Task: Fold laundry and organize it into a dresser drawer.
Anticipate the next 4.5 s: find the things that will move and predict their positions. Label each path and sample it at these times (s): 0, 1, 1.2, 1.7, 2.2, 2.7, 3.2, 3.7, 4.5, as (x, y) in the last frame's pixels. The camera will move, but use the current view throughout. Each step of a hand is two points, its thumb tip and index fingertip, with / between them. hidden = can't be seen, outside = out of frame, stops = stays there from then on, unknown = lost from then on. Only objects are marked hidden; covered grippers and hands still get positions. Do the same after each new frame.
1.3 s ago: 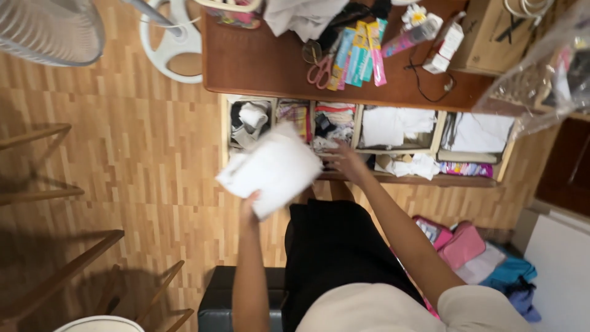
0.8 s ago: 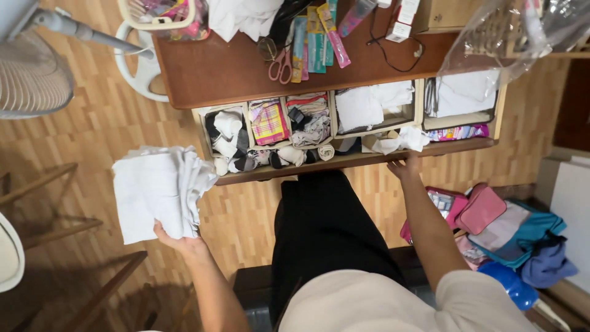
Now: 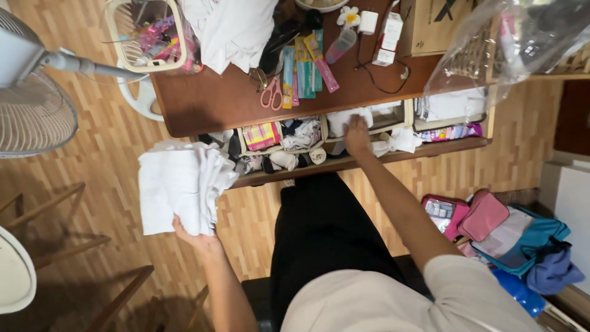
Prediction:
stack of folded white clothes: (184, 188) (186, 172) (179, 169) (176, 176) (139, 211) outside outside outside outside
wooden dresser drawer: (350, 143) (348, 128) (337, 122) (337, 114) (292, 178) hidden hidden hidden hidden
left hand: (180, 220)/(181, 203) (176, 199)/(184, 181) (169, 196)/(176, 176) (170, 205)/(176, 190) (134, 247)/(143, 228) outside outside outside outside
right hand: (345, 130)/(348, 117) (402, 127)/(383, 126) (414, 108)/(391, 103) (396, 106)/(385, 107) (139, 163)/(143, 186) outside outside outside unknown

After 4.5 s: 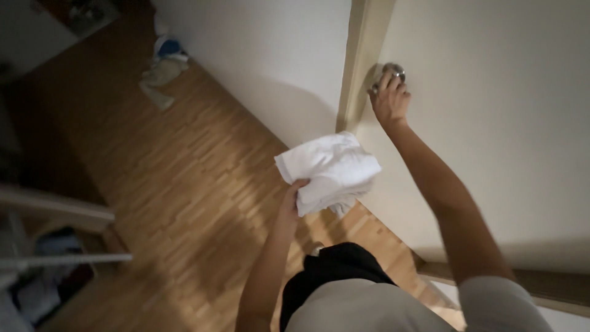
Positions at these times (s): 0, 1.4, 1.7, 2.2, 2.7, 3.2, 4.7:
stack of folded white clothes: (329, 172) (391, 130) (391, 129) (399, 120) (404, 117) (408, 115) (403, 101)
cream door with silver knob: (479, 129) (542, 59) (547, 56) (569, 51) (581, 42) (579, 39) (580, 30)
left hand: (304, 179)/(309, 175) (363, 136)/(368, 135) (367, 133)/(372, 133) (374, 128)/(377, 127) (382, 125)/(385, 124) (387, 123)/(389, 121) (385, 115)/(387, 113)
right hand: (370, 94)/(392, 68) (426, 48)/(426, 28) (427, 48)/(427, 27) (435, 46)/(436, 26) (440, 41)/(442, 21) (442, 38)/(444, 18) (443, 29)/(446, 10)

